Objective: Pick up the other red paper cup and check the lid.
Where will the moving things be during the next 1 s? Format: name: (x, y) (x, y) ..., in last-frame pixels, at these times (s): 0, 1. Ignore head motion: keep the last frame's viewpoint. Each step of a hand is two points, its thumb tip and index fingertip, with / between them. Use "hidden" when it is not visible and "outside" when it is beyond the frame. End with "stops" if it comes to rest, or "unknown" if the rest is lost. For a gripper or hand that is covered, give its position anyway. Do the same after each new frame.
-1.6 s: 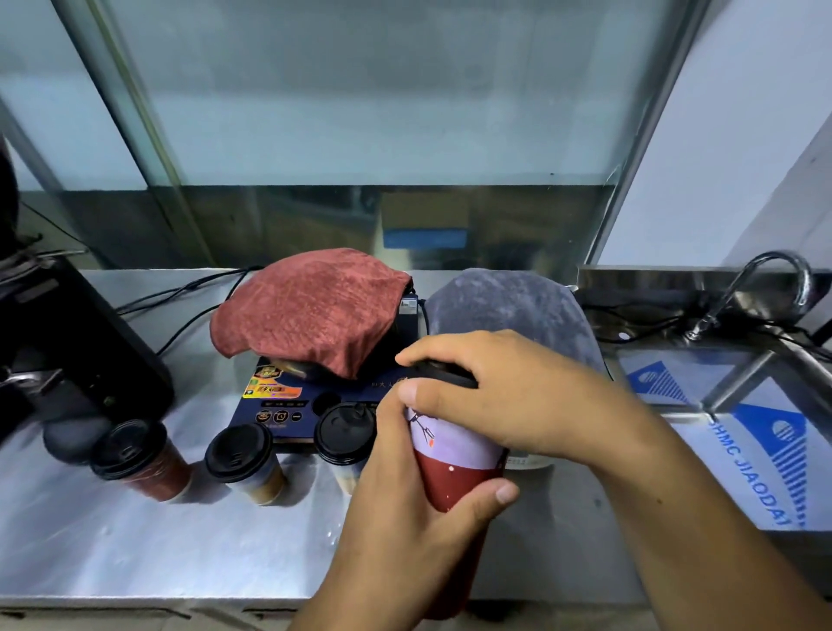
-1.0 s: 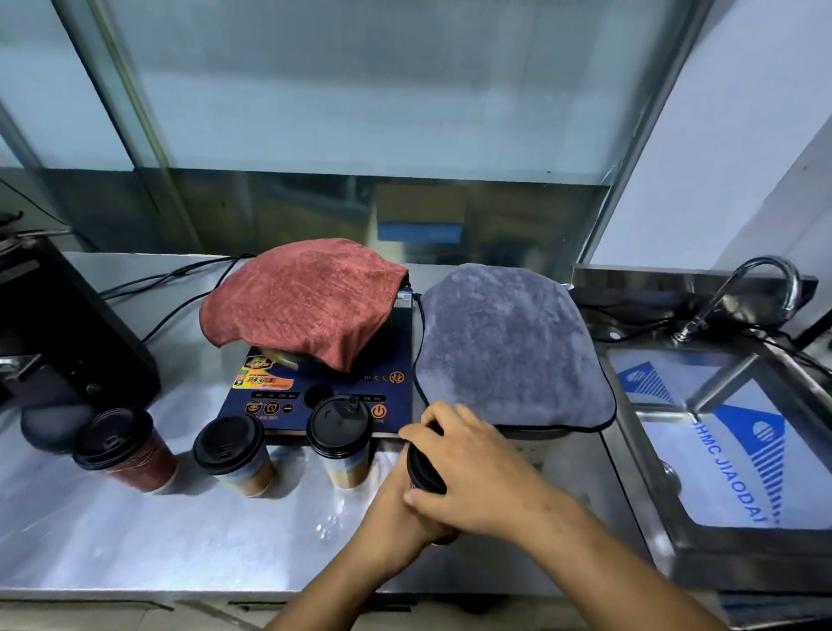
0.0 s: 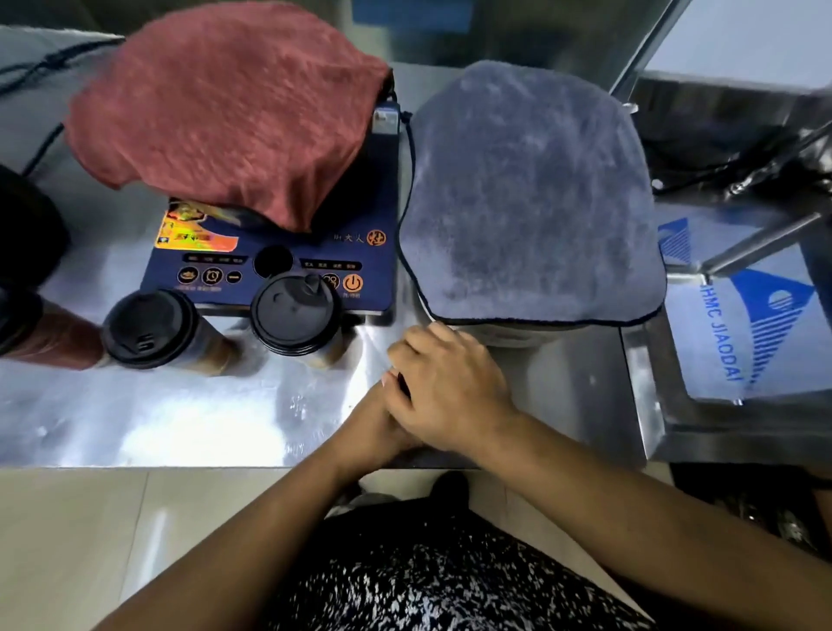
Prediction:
tall red and lilac paper cup with black lid: (403, 386) (431, 424)
left hand: (436, 416)/(444, 387) (456, 432)/(437, 344)
right hand: (387, 374)/(403, 366) (379, 367)/(372, 329)

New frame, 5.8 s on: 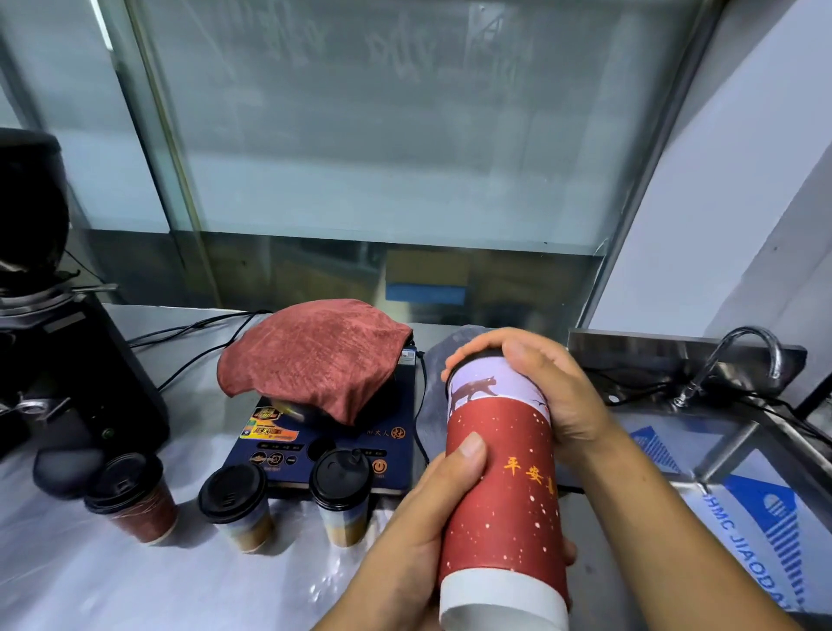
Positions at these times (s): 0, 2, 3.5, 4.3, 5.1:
tall red and lilac paper cup with black lid: (501, 488) (439, 464) (426, 506) (432, 511) (432, 511)
left hand: (498, 427)/(518, 488) (456, 463)/(431, 421) (438, 537)/(416, 481) (386, 624)/(376, 526) outside
right hand: (495, 346)/(458, 362) (466, 420)/(443, 408) (426, 541)/(447, 492) outside/(463, 558) outside/(370, 615)

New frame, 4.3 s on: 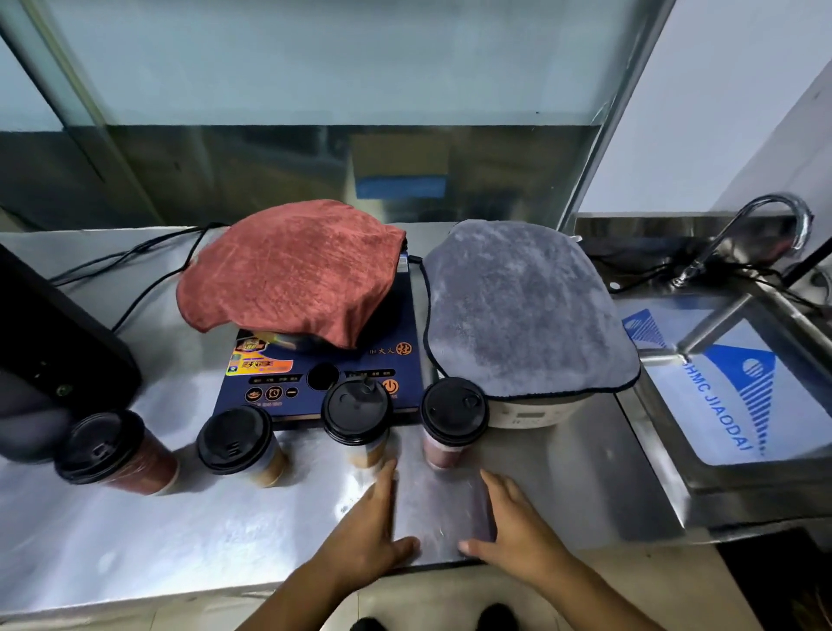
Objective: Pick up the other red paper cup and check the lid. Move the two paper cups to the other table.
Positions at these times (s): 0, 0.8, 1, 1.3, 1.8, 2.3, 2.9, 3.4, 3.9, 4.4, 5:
small red paper cup with black lid: (120, 454) (120, 454) (120, 454) (120, 454) (120, 454) (120, 454) (126, 457) (93, 454) outside hidden hidden
small yellow and blue paper cup with black lid: (243, 446) (243, 446) (243, 446) (243, 446) (243, 446) (243, 446) (252, 446) (207, 433) (4, 509) outside hidden
left hand: (421, 539)/(395, 449) outside/(218, 621) outside outside outside (64, 570)/(36, 510) (151, 494)/(128, 445) (126, 490)/(98, 451) outside outside unknown
right hand: (455, 538)/(485, 464) (397, 618)/(405, 534) outside/(336, 546) outside/(238, 561) outside/(205, 541) (216, 543)/(278, 476) (221, 481)/(277, 418) (181, 472)/(220, 411) outside/(21, 488) outside unknown

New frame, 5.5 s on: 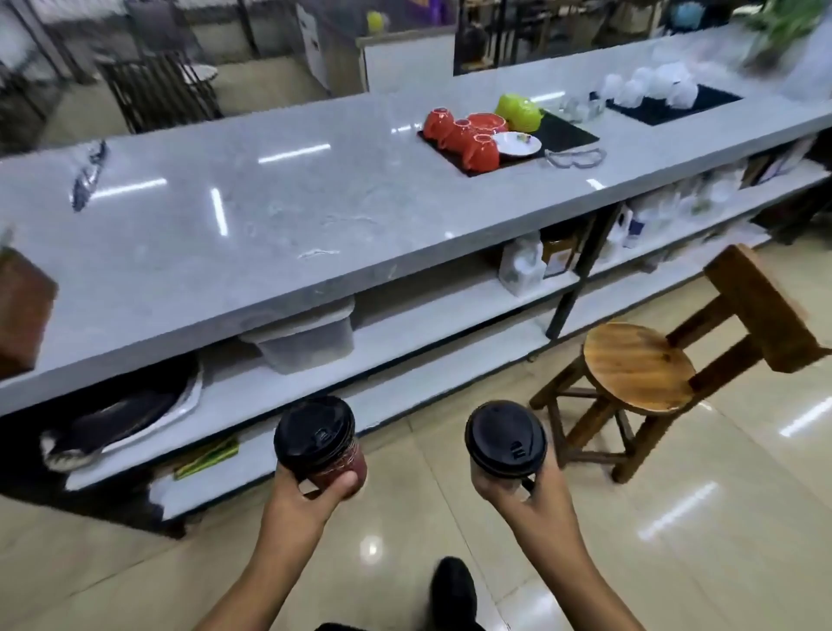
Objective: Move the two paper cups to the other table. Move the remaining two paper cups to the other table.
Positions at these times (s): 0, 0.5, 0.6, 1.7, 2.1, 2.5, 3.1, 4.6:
small red paper cup with black lid: (321, 445) (287, 368) (264, 368) (58, 162) (54, 139) (61, 139) (70, 147) (106, 152)
small yellow and blue paper cup with black lid: (504, 449) (411, 332) (395, 325) (198, 172) (194, 160) (194, 163) (202, 170) hidden
left hand: (355, 478)/(317, 441) (324, 409)/(280, 389) (306, 409)/(263, 393) (125, 213)/(81, 200) (120, 191)/(79, 182) (126, 197)/(86, 184) (138, 214)/(98, 204) (34, 561)/outside
right hand: (474, 479)/(507, 425) (399, 366)/(409, 318) (383, 359)/(392, 312) (187, 190)/(202, 159) (181, 179)/(198, 150) (188, 185)/(193, 154) (201, 201)/(204, 170) (94, 434)/(13, 411)

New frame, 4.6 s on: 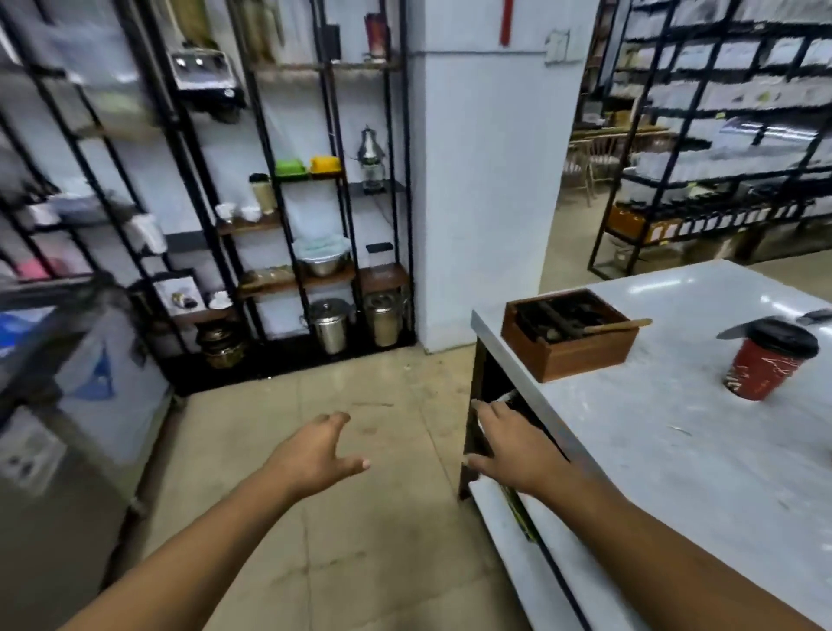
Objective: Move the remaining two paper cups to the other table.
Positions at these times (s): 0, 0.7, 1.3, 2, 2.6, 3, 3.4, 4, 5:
left hand: (373, 456)/(348, 410) outside outside outside outside outside outside outside outside
right hand: (462, 454)/(476, 396) (56, 525)/(72, 462) outside outside outside outside outside outside outside

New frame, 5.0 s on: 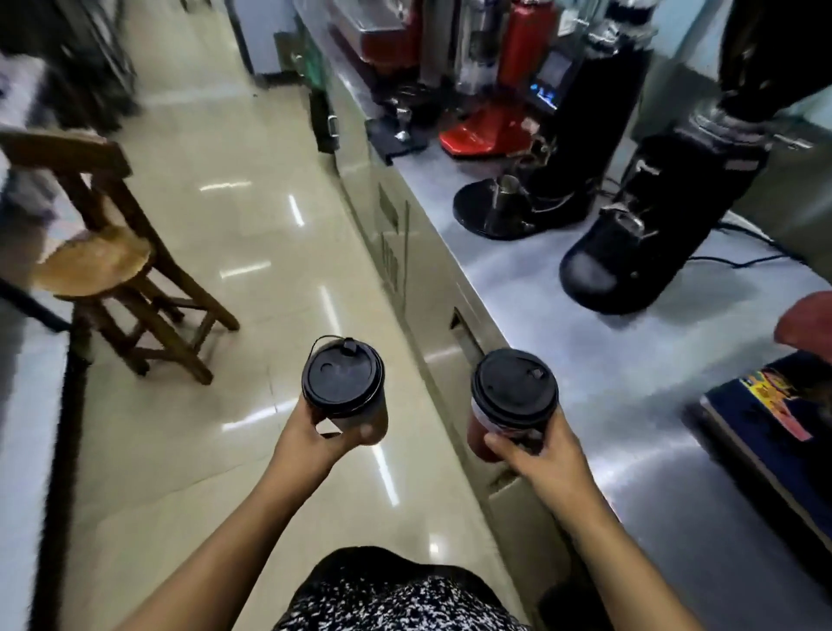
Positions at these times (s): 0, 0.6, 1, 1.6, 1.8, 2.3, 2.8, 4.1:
tall red and lilac paper cup with black lid: (511, 402) (236, 349) (113, 289) outside outside outside outside outside
tall yellow and blue paper cup with black lid: (347, 389) (82, 456) outside outside outside outside outside outside
left hand: (372, 431)/(344, 377) (131, 477)/(73, 457) (45, 441)/outside outside outside outside outside outside
right hand: (483, 440)/(516, 382) (223, 387)/(230, 334) (110, 313)/(103, 275) outside outside outside outside outside

